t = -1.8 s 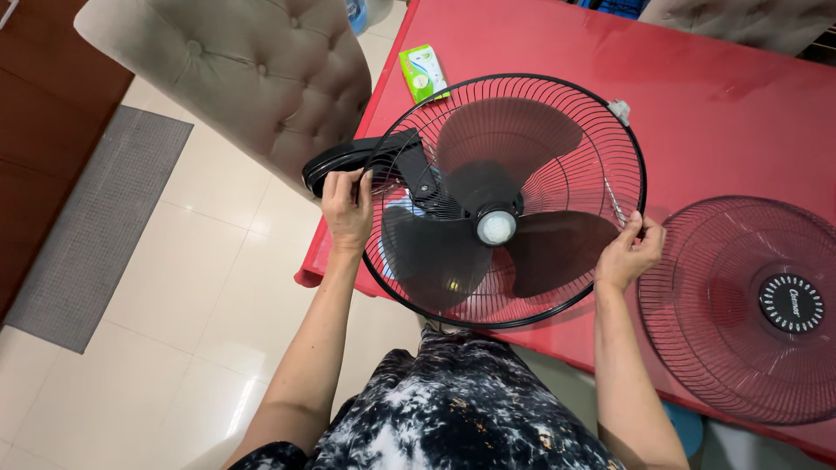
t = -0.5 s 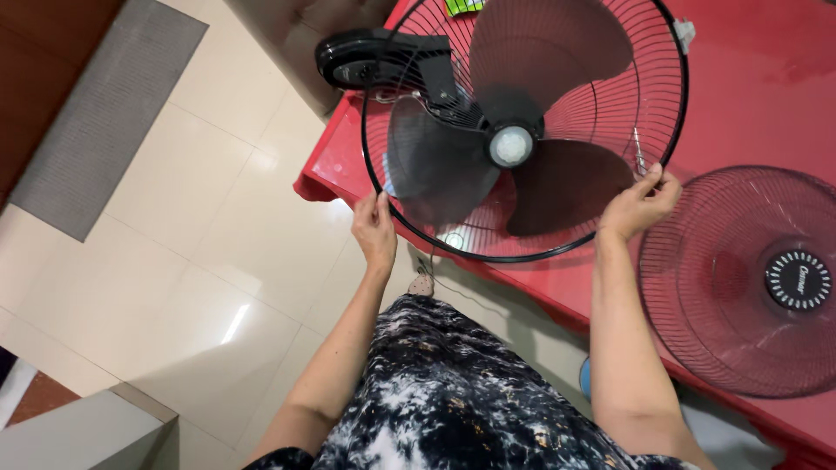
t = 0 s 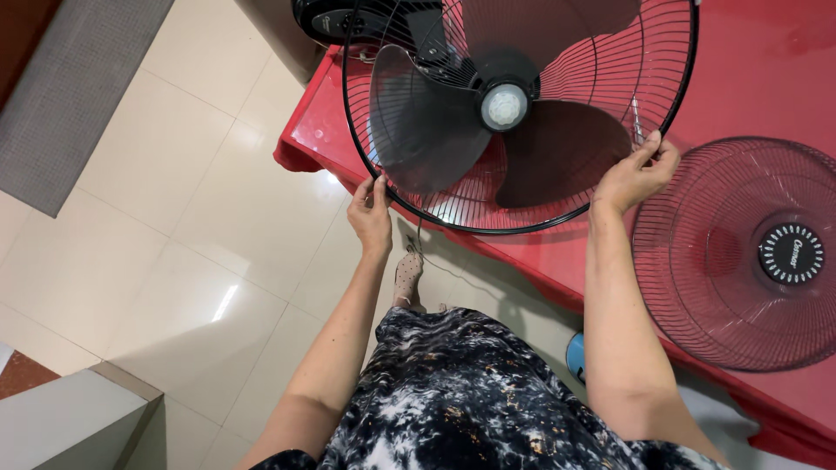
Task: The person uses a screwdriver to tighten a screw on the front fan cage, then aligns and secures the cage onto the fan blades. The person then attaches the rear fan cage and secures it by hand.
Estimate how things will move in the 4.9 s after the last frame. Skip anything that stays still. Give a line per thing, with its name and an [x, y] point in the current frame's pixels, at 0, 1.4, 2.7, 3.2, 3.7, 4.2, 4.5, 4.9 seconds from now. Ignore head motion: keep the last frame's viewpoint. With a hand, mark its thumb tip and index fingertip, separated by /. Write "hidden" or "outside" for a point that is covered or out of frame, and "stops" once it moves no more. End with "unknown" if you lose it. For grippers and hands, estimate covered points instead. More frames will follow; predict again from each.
black electric fan with wire cage and rim: [504, 102] [500, 102] [495, 106] [496, 104] [491, 101] [483, 101] [492, 98] [486, 96]
left hand: [380, 178]/[380, 172] [435, 210]/[435, 219] [463, 226]/[460, 228] [469, 230]/[457, 238] [470, 228]/[458, 225] [471, 229]/[456, 221] [473, 227]/[460, 220] [469, 222]/[461, 227]
right hand: [659, 134]/[648, 142] [652, 133]/[639, 144] [647, 134]/[634, 145] [647, 134]/[632, 147] [640, 135]/[628, 141] [627, 146]/[621, 134] [628, 157]/[620, 150] [629, 151]/[621, 148]

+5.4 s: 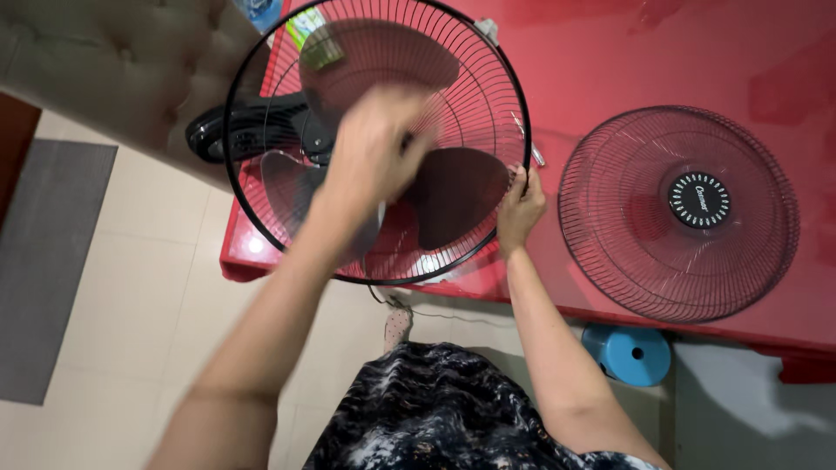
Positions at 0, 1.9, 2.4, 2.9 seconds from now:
black electric fan with wire cage and rim: [392, 183] [390, 162] [405, 155] [414, 149]
right hand: [522, 169]/[515, 165] [519, 192]/[523, 187] [522, 199]/[527, 194] [521, 189]/[528, 182]

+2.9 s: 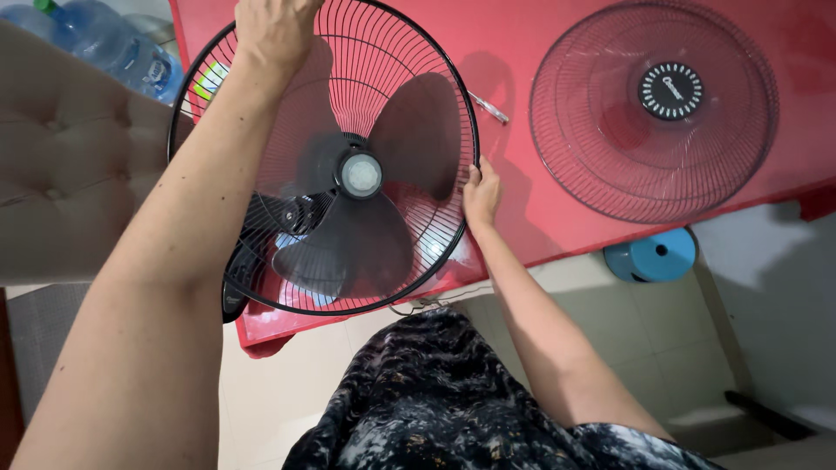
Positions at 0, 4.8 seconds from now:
black electric fan with wire cage and rim: [350, 170] [372, 144]
right hand: [474, 166]/[479, 156] [474, 204]/[478, 201]

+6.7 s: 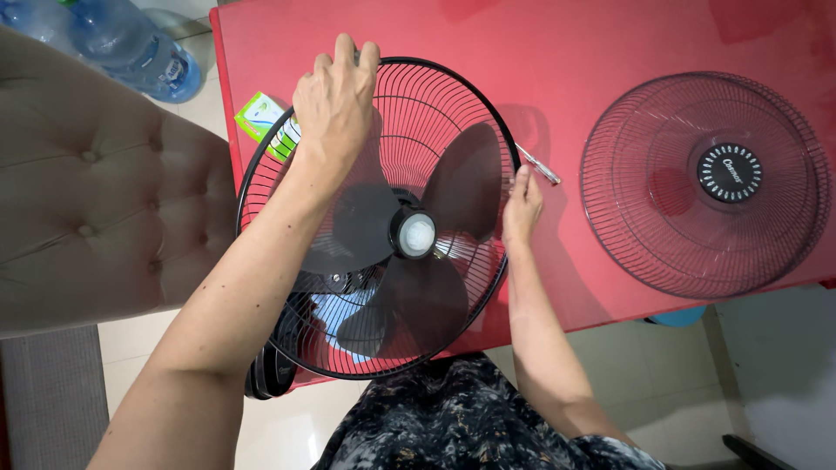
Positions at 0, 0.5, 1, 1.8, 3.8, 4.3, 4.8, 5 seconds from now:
black electric fan with wire cage and rim: [397, 230] [399, 232] [393, 238] [396, 242] [395, 228] [394, 234] [385, 245] [382, 250]
right hand: [525, 169]/[510, 180] [519, 149]/[512, 149] [516, 142]/[512, 154] [513, 225]/[510, 214] [466, 328]/[487, 310] [508, 304]/[526, 296] [377, 104]/[376, 41] [364, 90]/[345, 44]

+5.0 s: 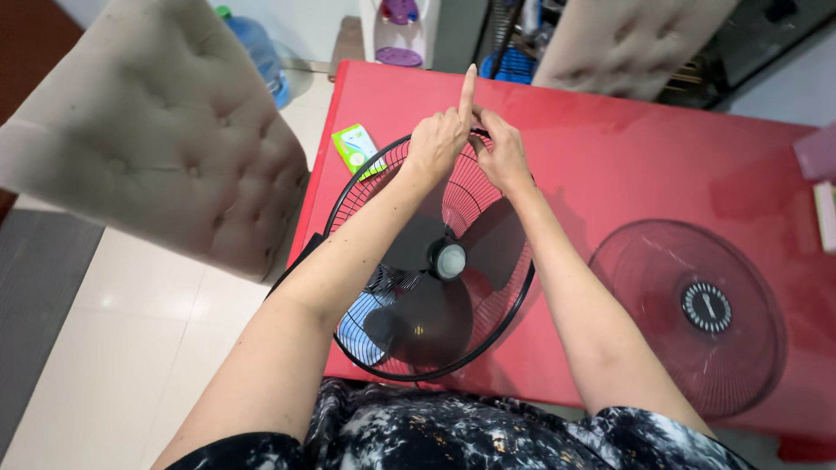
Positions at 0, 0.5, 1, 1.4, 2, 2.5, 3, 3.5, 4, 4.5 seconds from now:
black electric fan with wire cage and rim: [434, 257] [443, 262] [449, 260] [448, 260] [443, 258] [440, 247] [416, 239] [406, 238] [405, 239] [400, 233]
left hand: [457, 131]/[462, 82] [455, 128]/[442, 122] [347, 208]/[342, 202] [356, 229]/[343, 210] [335, 279]/[323, 272] [366, 335]/[347, 323] [309, 286]/[293, 279] [326, 332]/[310, 328] [318, 326]/[305, 323] [372, 338]/[360, 339]
right hand: [470, 137]/[472, 104] [468, 135]/[466, 114] [471, 129]/[463, 113] [468, 130]/[463, 118] [468, 121]/[463, 113] [469, 110]/[462, 105] [485, 118]/[474, 109] [479, 127]/[472, 118] [483, 133]/[478, 122] [485, 134]/[481, 127]

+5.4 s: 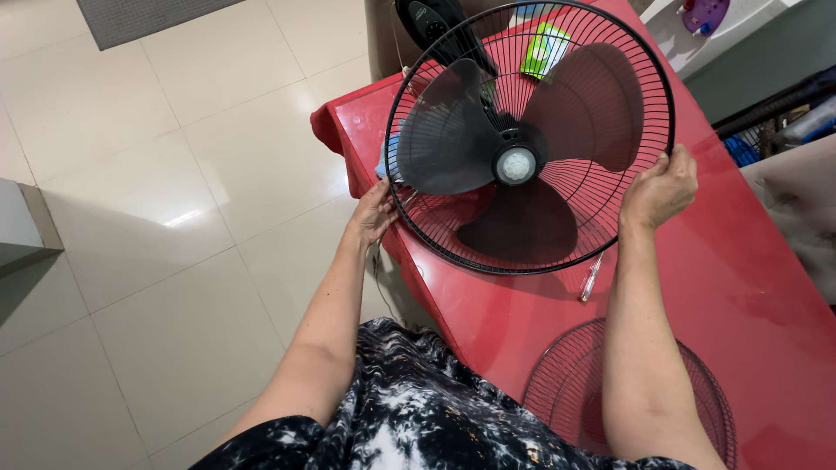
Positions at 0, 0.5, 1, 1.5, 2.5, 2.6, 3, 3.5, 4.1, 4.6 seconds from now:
black electric fan with wire cage and rim: [517, 153] [513, 153] [515, 154] [514, 156] [514, 164] [515, 166] [513, 179] stops
left hand: [385, 180]/[396, 178] [391, 180]/[383, 168] [387, 152]/[383, 146] [388, 152]/[382, 129] [398, 115]/[397, 87] [402, 109]/[403, 85] [430, 73]/[424, 92] [435, 86]/[432, 83] [409, 127]/[407, 119] [391, 153]/[390, 145]
right hand: [666, 158]/[672, 151] [663, 157]/[671, 148] [662, 157]/[669, 150] [663, 157]/[669, 149] [657, 163]/[667, 154] [658, 166]/[666, 155] [656, 173]/[663, 165] [656, 175]/[666, 162] [661, 170]/[668, 162] [656, 167]/[663, 159]

